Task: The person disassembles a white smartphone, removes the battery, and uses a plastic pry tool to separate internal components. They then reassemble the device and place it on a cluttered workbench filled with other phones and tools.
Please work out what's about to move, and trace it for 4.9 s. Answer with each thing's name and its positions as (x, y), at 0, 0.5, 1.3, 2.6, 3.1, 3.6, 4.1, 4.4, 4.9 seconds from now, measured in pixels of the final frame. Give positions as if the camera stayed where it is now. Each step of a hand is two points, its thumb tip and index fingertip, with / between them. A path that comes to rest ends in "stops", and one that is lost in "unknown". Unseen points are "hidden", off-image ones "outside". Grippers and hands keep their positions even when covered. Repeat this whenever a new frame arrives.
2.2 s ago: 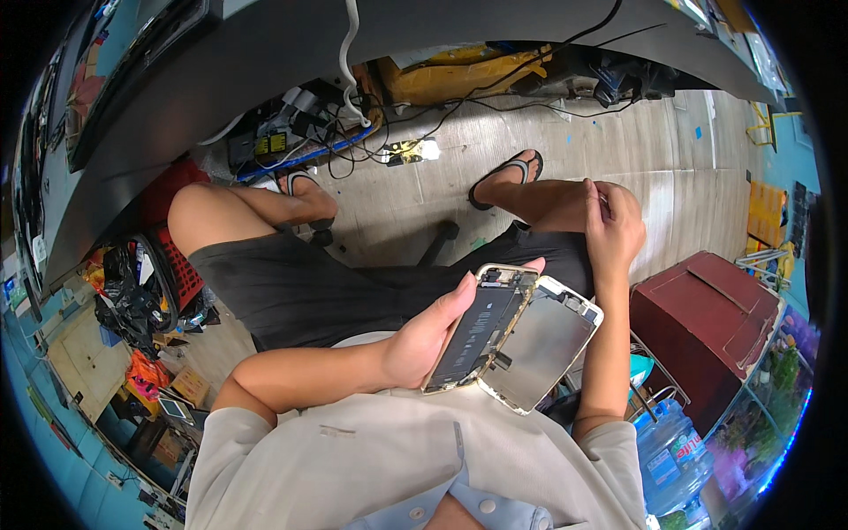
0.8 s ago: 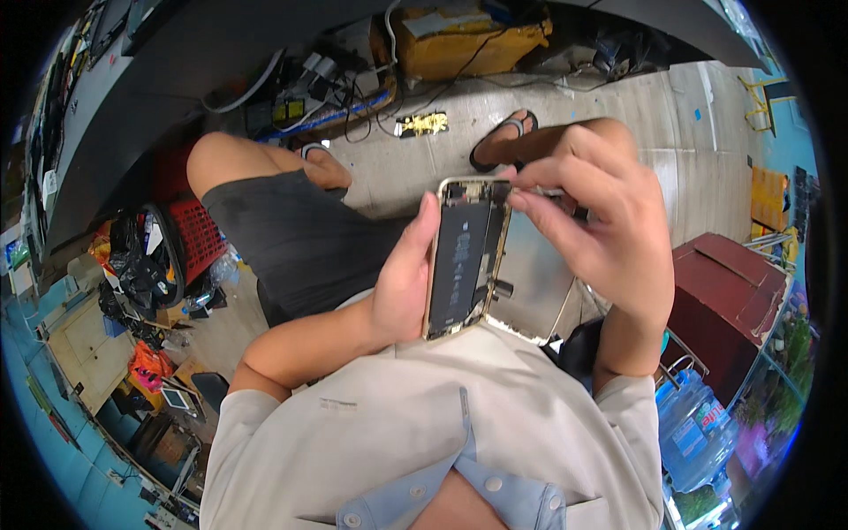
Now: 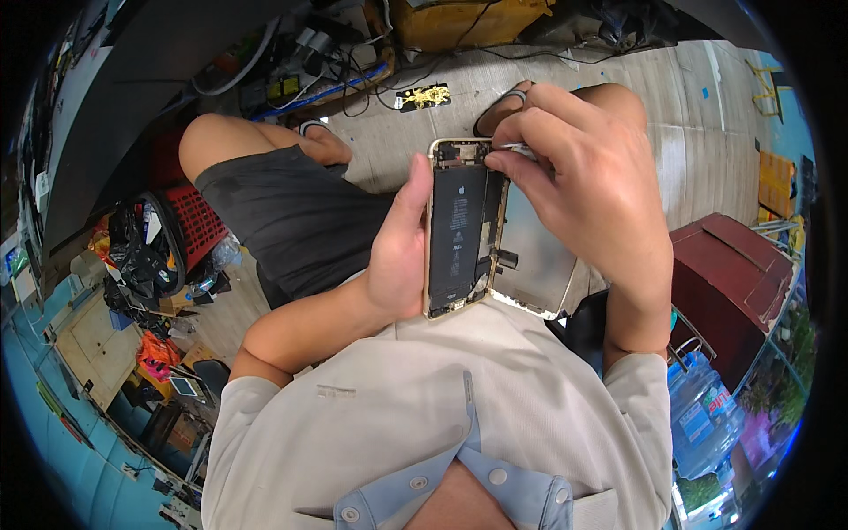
white smartphone: (466, 228) (469, 231) (471, 235) (477, 244) (462, 221) (459, 222) (472, 232) stops
metal tweezers: (522, 150) (529, 158) (537, 164) (580, 203) (493, 322) (483, 325) (549, 194) (525, 205) (517, 213)
left hand: (399, 148)/(494, 166) (411, 165)/(505, 166) (417, 171)/(519, 171) (427, 167)/(521, 154) (389, 141)/(501, 132) (388, 140)/(501, 132) (417, 159)/(510, 148) (415, 167)/(508, 170) (426, 164)/(514, 161)
right hand: (500, 157)/(514, 144) (513, 165)/(519, 148) (516, 171)/(524, 154) (536, 219)/(551, 195) (508, 319)/(511, 303) (497, 319)/(486, 297) (532, 166)/(521, 140) (518, 175)/(503, 145) (518, 183)/(495, 145)

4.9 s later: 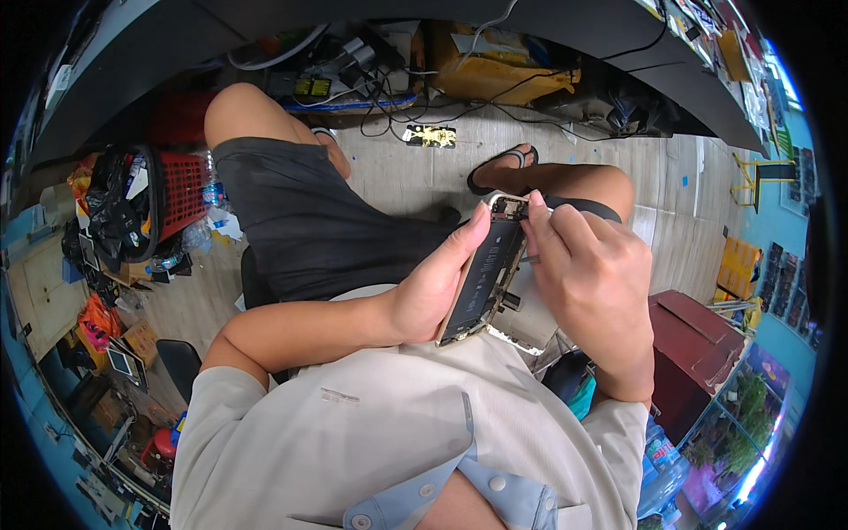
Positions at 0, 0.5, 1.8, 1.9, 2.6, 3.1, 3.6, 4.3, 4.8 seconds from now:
white smartphone: (486, 270) (482, 268) (486, 272) (487, 272) (482, 266) (482, 267) (484, 264) (483, 273) (481, 300)
metal tweezers: (534, 258) (529, 258) (545, 257) (539, 259) (529, 255) (539, 253) (529, 250) (580, 228) (628, 205)
dual-lens camera module: hidden hidden hidden hidden hidden hidden hidden (525, 210) (539, 243)
left hand: (465, 201)/(532, 215) (466, 202)/(528, 216) (452, 195)/(530, 220) (452, 194)/(528, 223) (445, 193)/(521, 220) (443, 186)/(522, 221) (445, 184)/(523, 210) (444, 185)/(535, 201) (447, 196)/(542, 227)
right hand: (537, 234)/(532, 200) (536, 238)/(527, 196) (541, 233)/(536, 205) (538, 235)/(534, 207) (532, 229)/(531, 199) (538, 222)/(538, 200) (530, 224)/(527, 194) (622, 184)/(596, 154) (648, 185)/(616, 195)

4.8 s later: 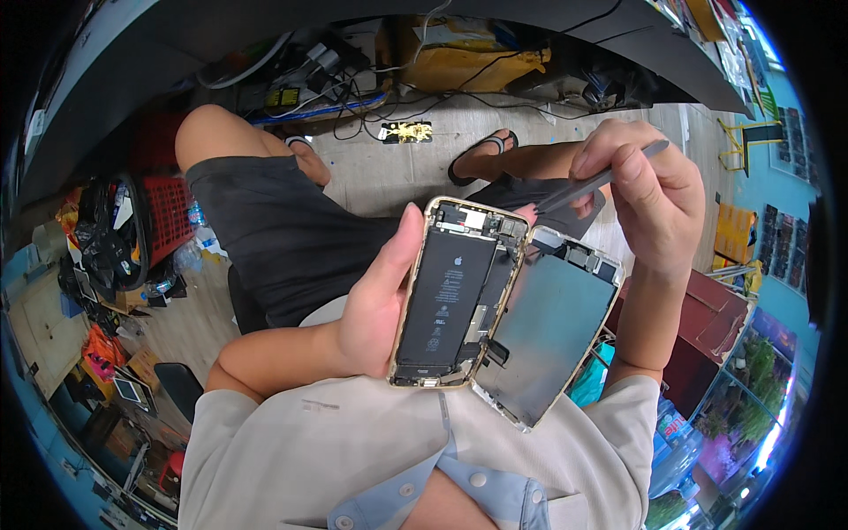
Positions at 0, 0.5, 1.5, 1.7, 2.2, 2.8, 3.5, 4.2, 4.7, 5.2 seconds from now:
metal tweezers: (599, 179) (590, 213) (601, 244) (594, 227) (587, 228) (574, 218) (595, 240) (588, 240) (585, 216) (579, 262)
dual-lens camera module: (511, 229) (510, 236) (514, 242) (514, 247) (511, 250) (505, 246) (512, 242) stops
left hand: (408, 192)/(515, 212) (382, 202)/(512, 227) (396, 207)/(518, 226) (403, 208)/(518, 227) (400, 218)/(521, 230) (407, 216)/(513, 229) (412, 211)/(514, 217) (414, 213)/(521, 221) (423, 213)/(524, 229) (426, 213)/(518, 220)
right hand: (618, 154)/(585, 169) (581, 204)/(563, 207) (571, 266)/(566, 228) (583, 232)/(563, 225) (583, 235)/(561, 227) (559, 210)/(548, 219) (583, 265)/(564, 228) (592, 252)/(561, 228) (598, 202)/(563, 213) (566, 281)/(558, 241)

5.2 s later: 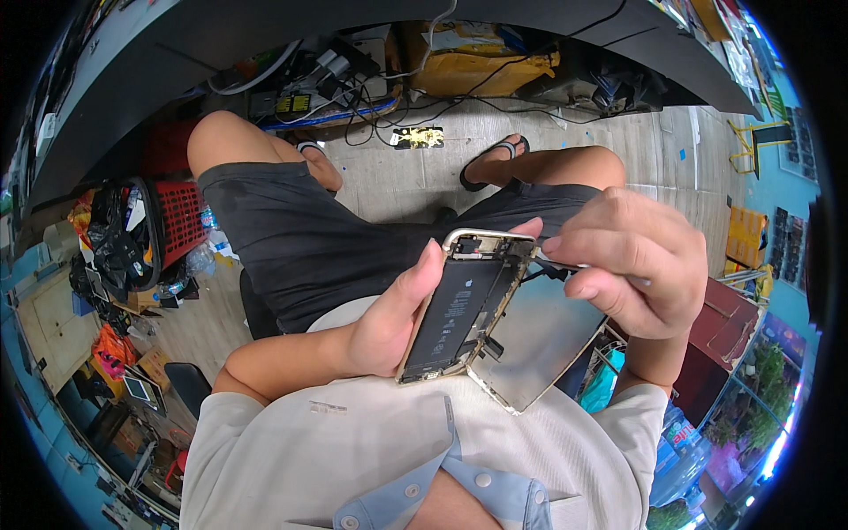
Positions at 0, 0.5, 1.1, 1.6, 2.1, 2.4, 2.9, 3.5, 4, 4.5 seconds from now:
white smartphone: (466, 306) (465, 304) (461, 294) (459, 289) (462, 287) (464, 271) (429, 252) (416, 251) (280, 175) (39, 139)
metal tweezers: (583, 269) (593, 245) (523, 268) (519, 258) (526, 253) (629, 196) (654, 164) (650, 167) (622, 139) (593, 132)
dual-lens camera module: (521, 248) (520, 248) (505, 229) (501, 221) (503, 217) (555, 205) (604, 174) (601, 183) (581, 149) (547, 136)
left hand: (432, 220)/(525, 227) (427, 217)/(525, 224) (428, 213)/(514, 204) (425, 207)/(511, 202) (431, 202)/(512, 192) (425, 193)/(500, 186) (377, 177)/(458, 169) (353, 176)/(453, 161) (175, 112)/(296, 80) unknown
right hand: (569, 288)/(562, 248) (622, 231)/(585, 230) (509, 266)/(525, 240) (517, 243)/(518, 236) (513, 229)/(519, 223) (567, 206)/(569, 198) (626, 173)/(609, 165) (625, 179)/(608, 175) (602, 148)/(590, 150) (566, 133)/(565, 140)

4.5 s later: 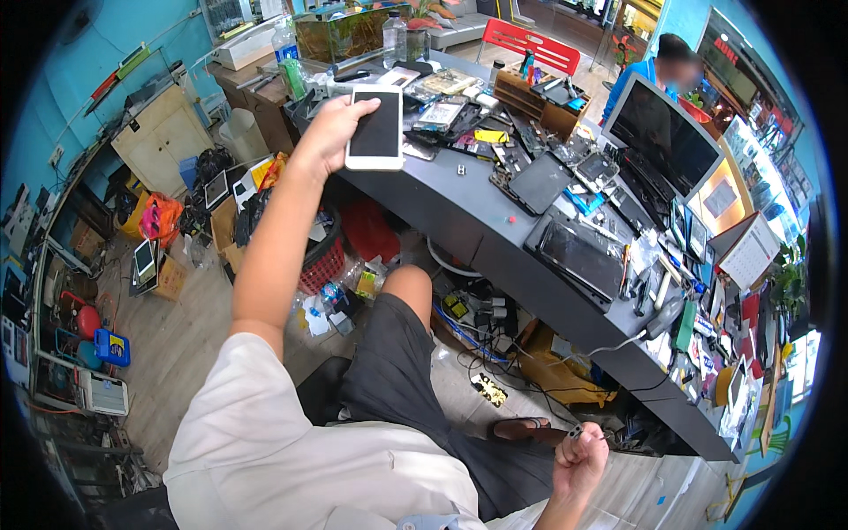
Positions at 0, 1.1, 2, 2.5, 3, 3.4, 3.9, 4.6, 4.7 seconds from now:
white smartphone: (375, 127) (446, 104) (409, 88) (430, 88) (423, 83) stops
dual-lens camera module: (576, 432) (540, 412) (540, 407) (538, 406) (538, 403) (536, 400) (533, 407) stops
detached phone screen assembly: hidden hidden hidden hidden hidden (404, 108) (452, 101) (467, 132) (465, 131)
left hand: (375, 100)/(382, 104) (463, 87)/(443, 75) (426, 76)/(407, 59) (449, 89)/(429, 70) (419, 109)/(407, 107) (432, 154)/(422, 149) (435, 117)/(430, 114) (444, 156)/(446, 144) (444, 161)/(446, 150)
right hand: (586, 435)/(583, 438) (550, 411)/(550, 417) (550, 404)/(545, 408) (554, 400)/(543, 407) (551, 399)/(547, 406) (549, 401)/(551, 407) (540, 408)/(541, 412) stops

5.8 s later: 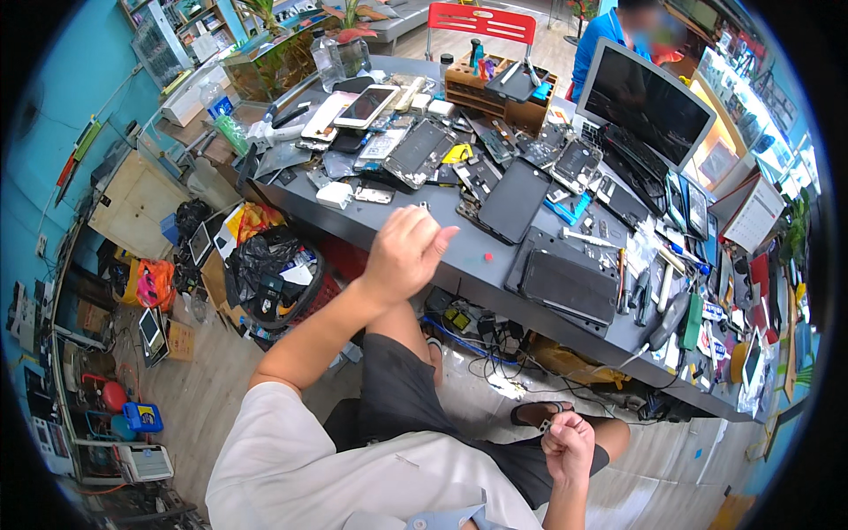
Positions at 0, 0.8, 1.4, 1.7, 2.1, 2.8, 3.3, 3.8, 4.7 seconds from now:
dual-lens camera module: (546, 425) (579, 427) (601, 407) (600, 367) (549, 286) hidden hidden hidden hidden
left hand: (450, 231)/(434, 233) (531, 297)/(571, 231) (550, 239)/(553, 204) (552, 219)/(557, 199) (551, 223)/(572, 205) (554, 224)/(572, 203) stops
right hand: (553, 426)/(554, 427) (585, 430)/(591, 426) (601, 415)/(609, 410) (604, 377)/(613, 373) (562, 291)/(561, 283) (557, 282)/(551, 264) (562, 281)/(555, 266) (556, 274)/(549, 256) (562, 279)/(547, 254)

